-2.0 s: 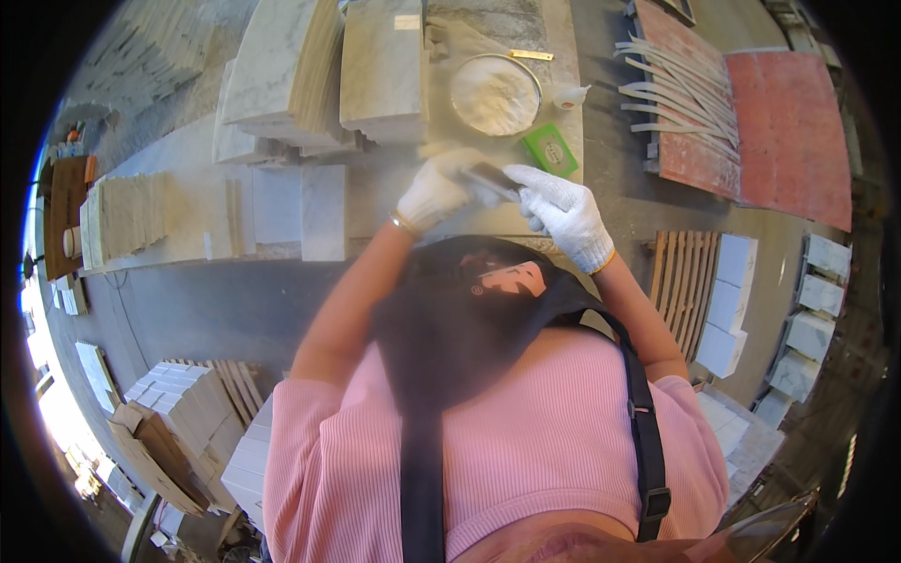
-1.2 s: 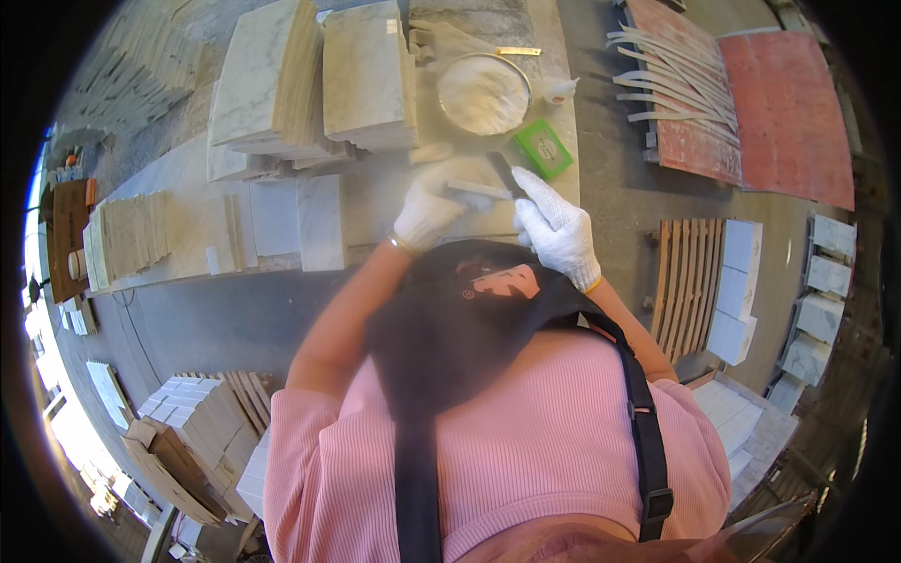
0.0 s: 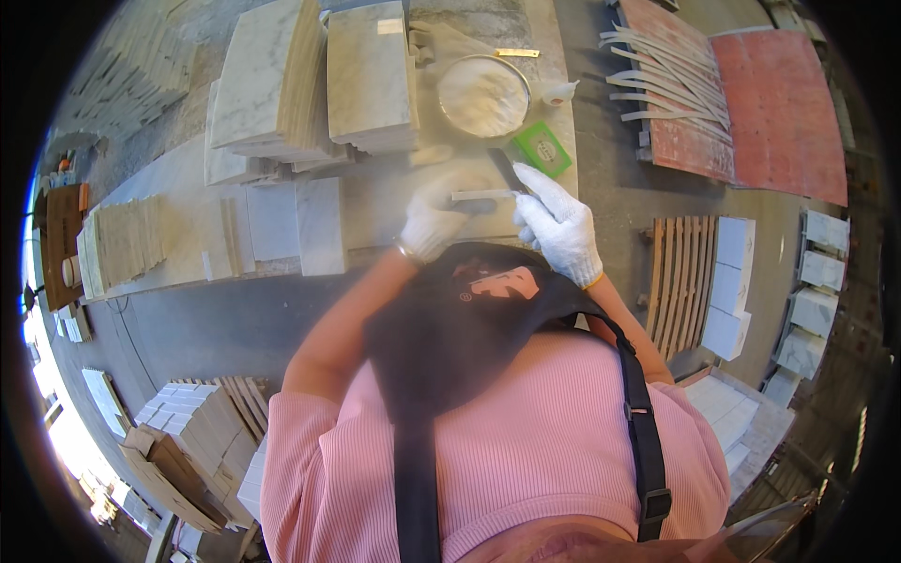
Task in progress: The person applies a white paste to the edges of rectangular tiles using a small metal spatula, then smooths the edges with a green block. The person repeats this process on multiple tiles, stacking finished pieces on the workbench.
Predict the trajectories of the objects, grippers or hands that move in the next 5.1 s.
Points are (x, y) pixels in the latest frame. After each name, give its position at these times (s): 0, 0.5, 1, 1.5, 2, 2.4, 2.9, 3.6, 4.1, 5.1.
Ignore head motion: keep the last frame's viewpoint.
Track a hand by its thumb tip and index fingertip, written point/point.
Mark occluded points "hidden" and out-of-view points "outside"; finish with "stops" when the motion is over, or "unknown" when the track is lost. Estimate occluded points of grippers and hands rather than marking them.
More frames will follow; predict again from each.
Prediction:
rectangular marble tile: (480, 197) (472, 202) (483, 199) (480, 194) (476, 201) (467, 197) (484, 182) (559, 187) (544, 193) (551, 191)
small metal spatula: (507, 170) (464, 183) (507, 172) (521, 154) (543, 155) (502, 109) hidden hidden hidden hidden
green sanding block: (541, 149) (541, 149) (541, 149) (541, 149) (541, 149) (541, 148) (540, 146) (613, 202) (602, 195) (595, 179)
left hand: (477, 217)/(484, 190) (478, 205)/(475, 188) (485, 210)/(484, 190) (491, 202)/(488, 180) (492, 195)/(476, 157) (479, 180)/(461, 152) (492, 203)/(485, 178) (564, 209)/(575, 169) (546, 221)/(552, 170) (550, 219)/(555, 170)
right hand: (521, 202)/(515, 170) (480, 217)/(474, 184) (520, 204)/(515, 172) (536, 191)/(536, 158) (558, 179)/(558, 157) (506, 128)/(510, 117) (525, 171)/(543, 133) (608, 208)/(599, 183) (588, 199)/(581, 173) (578, 182)/(579, 162)

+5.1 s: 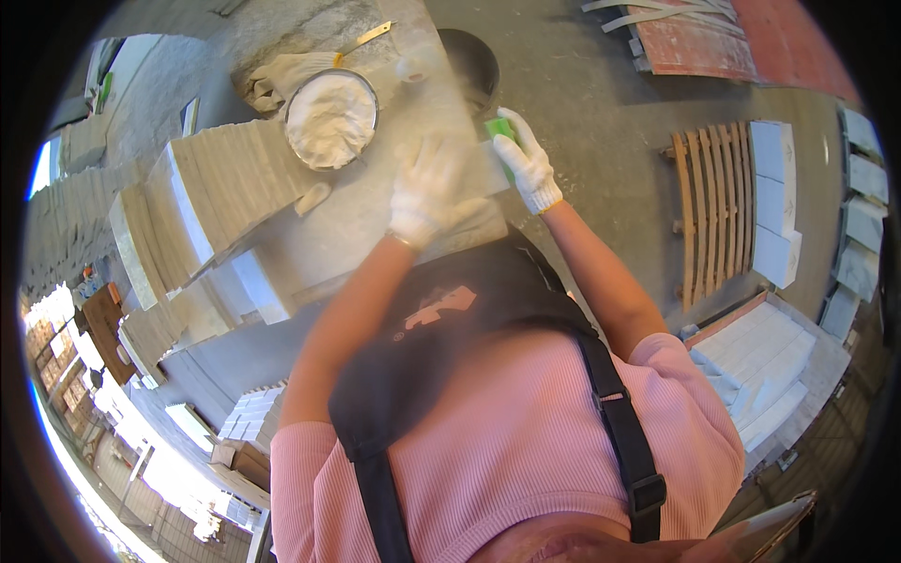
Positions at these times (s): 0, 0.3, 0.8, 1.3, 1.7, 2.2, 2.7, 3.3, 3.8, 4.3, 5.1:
green sanding block: (504, 148) (506, 151) (506, 151) (516, 174) (514, 175) (507, 164) (500, 144) (520, 177) (508, 155) (500, 147) (502, 146)

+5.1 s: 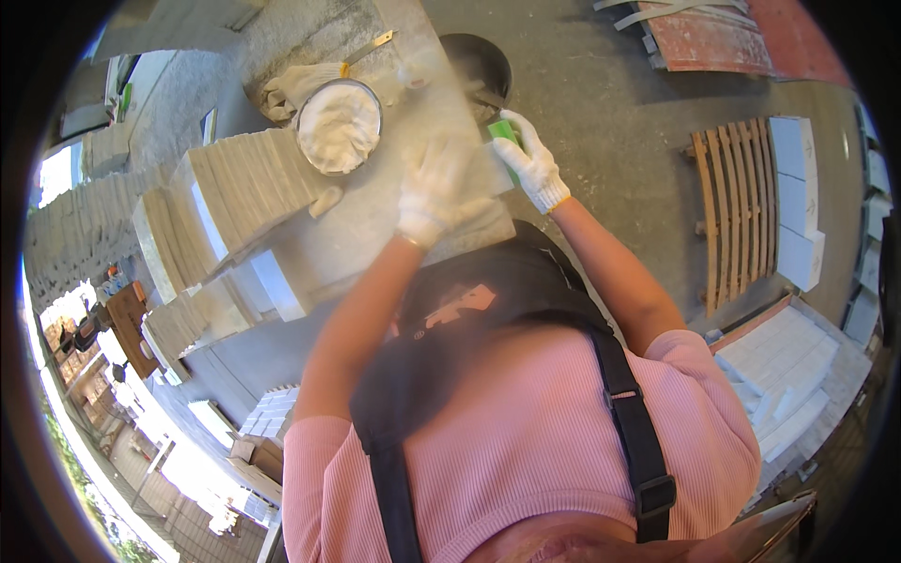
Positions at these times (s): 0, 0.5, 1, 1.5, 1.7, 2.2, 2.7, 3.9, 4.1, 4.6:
rectangular marble tile: (474, 172) (473, 173) (473, 173) (476, 173) (468, 178) (387, 212) (368, 215) (370, 214) (360, 211) (356, 216)
small metal spatula: hidden hidden hidden hidden hidden hidden hidden (344, 144) (367, 131) (339, 166)
green sanding block: (507, 148) (518, 170) (518, 175) (547, 140) (515, 139) (398, 162) (354, 189) stops
left hand: (488, 201)/(469, 148) (488, 205)/(470, 152) (489, 203)/(470, 149) (490, 201)/(473, 145) (479, 207)/(460, 145) (420, 237)/(337, 179) (388, 237)/(330, 183) (373, 222)/(362, 204) (368, 218)/(353, 201) (371, 223)/(351, 186)
right hand: (501, 148)/(507, 115) (508, 168)/(514, 135) (508, 172)/(515, 135) (545, 127)/(550, 100) (510, 134)/(519, 95) (416, 157)/(419, 131) (417, 240)/(421, 200) (383, 151)/(390, 125) (373, 154)/(393, 115) (376, 167)/(368, 141)

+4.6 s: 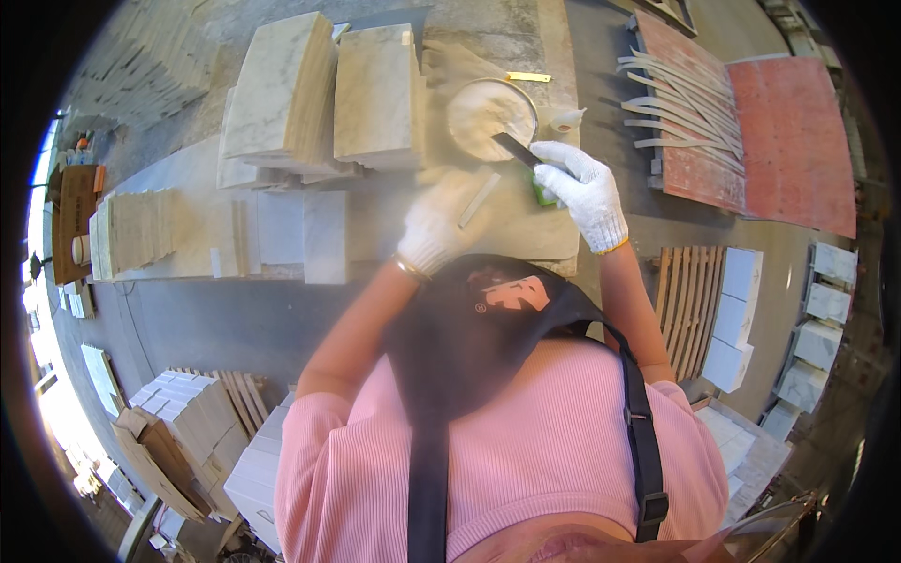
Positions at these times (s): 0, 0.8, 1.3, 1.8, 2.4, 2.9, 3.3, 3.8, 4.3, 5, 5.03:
rectangular marble tile: (477, 203) (487, 209) (492, 204) (489, 212) (488, 216) (488, 213) (492, 206) (500, 206) (499, 219) (439, 186) (428, 183)
small metal spatula: (517, 151) (491, 164) (493, 155) (478, 177) (469, 187) (471, 186) (463, 199) (592, 161) (500, 236) (548, 185) (549, 173)
left hand: (487, 215)/(490, 174) (493, 215)/(492, 178) (495, 216)/(496, 181) (491, 217)/(492, 187) (491, 218)/(487, 197) (489, 217)/(488, 191) (491, 219)/(498, 189) (508, 187)/(510, 161) (505, 175)/(517, 157) (412, 179)/(426, 160) (401, 174)/(413, 158)
right hand: (540, 170)/(534, 147) (515, 187)/(510, 165) (518, 175)/(511, 153) (508, 193)/(503, 170) (500, 208)/(493, 186) (501, 206)/(495, 184) (490, 213)/(485, 190) (594, 179)/(591, 165) (530, 236)/(523, 225) (565, 187)/(561, 180) (566, 178)/(561, 169)

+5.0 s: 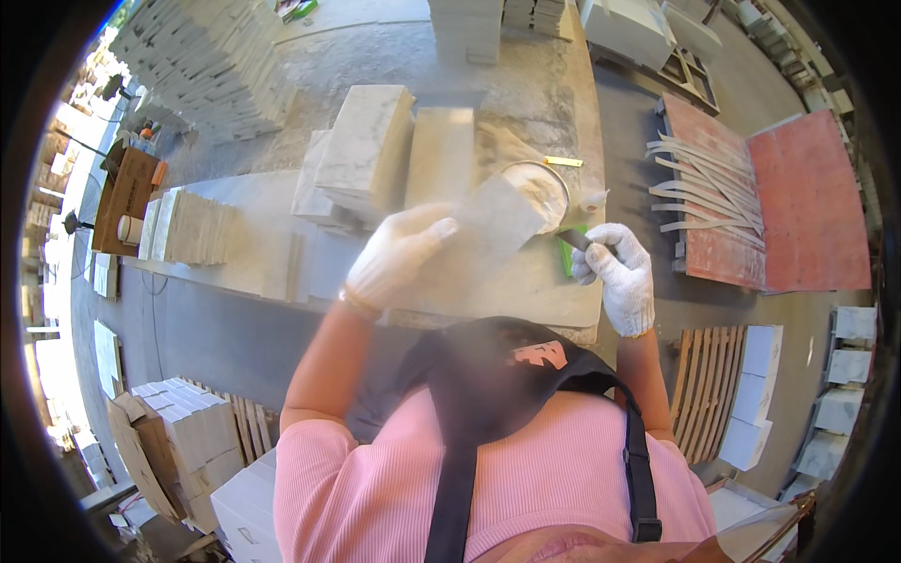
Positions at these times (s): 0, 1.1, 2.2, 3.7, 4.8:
rectangular marble tile: (476, 241) (438, 255) (477, 280) (582, 290) (582, 292)
small metal spatula: (574, 239) (455, 203) (546, 222) hidden hidden
green sanding block: (574, 253) (574, 253) (574, 253) (630, 282) (630, 299)
left hand: (456, 229)/(465, 220) (410, 228)/(419, 230) (452, 268)/(459, 261) (571, 314)/(586, 278) (573, 316)/(587, 280)
right hand: (589, 246)/(584, 239) (489, 201)/(475, 192) (560, 233)/(573, 216) (610, 297)/(618, 273) (615, 307)/(617, 286)

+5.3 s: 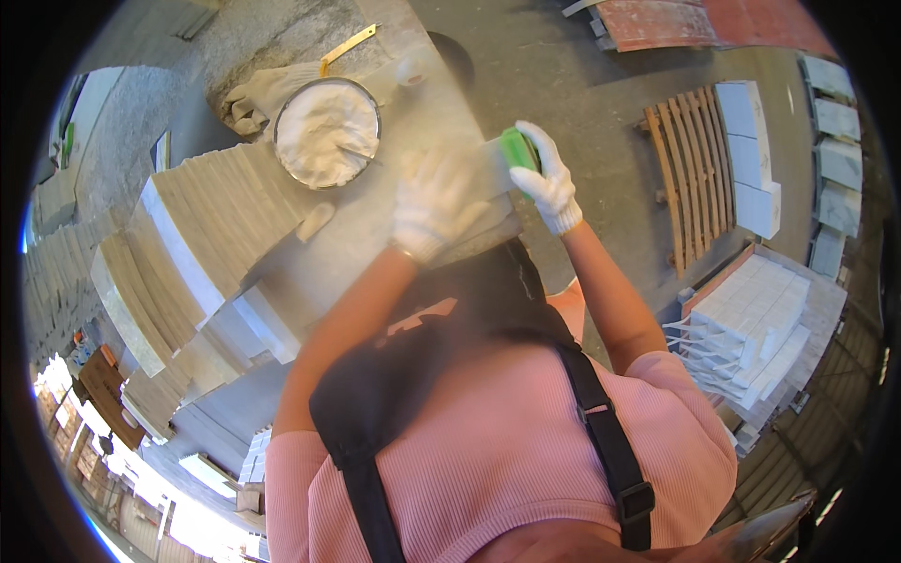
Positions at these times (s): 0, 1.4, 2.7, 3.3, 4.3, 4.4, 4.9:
rectangular marble tile: (472, 176) (469, 171) (405, 224) (376, 219) (375, 257) (373, 262) (377, 270)
green sanding block: (520, 156) (511, 136) (397, 170) hidden (379, 215) (379, 215) hidden
left hand: (480, 208)/(472, 160) (474, 202)/(466, 155) (410, 261)/(365, 200) (392, 258)/(325, 200) (367, 271)/(352, 223) (359, 272)/(352, 225) (350, 258)/(362, 223)
right hand: (514, 172)/(521, 126) (507, 157)/(513, 109) (436, 174)/(414, 161) (479, 200)/(446, 173) (448, 267)/(402, 211) (460, 267)/(408, 201) (449, 241)/(407, 167)

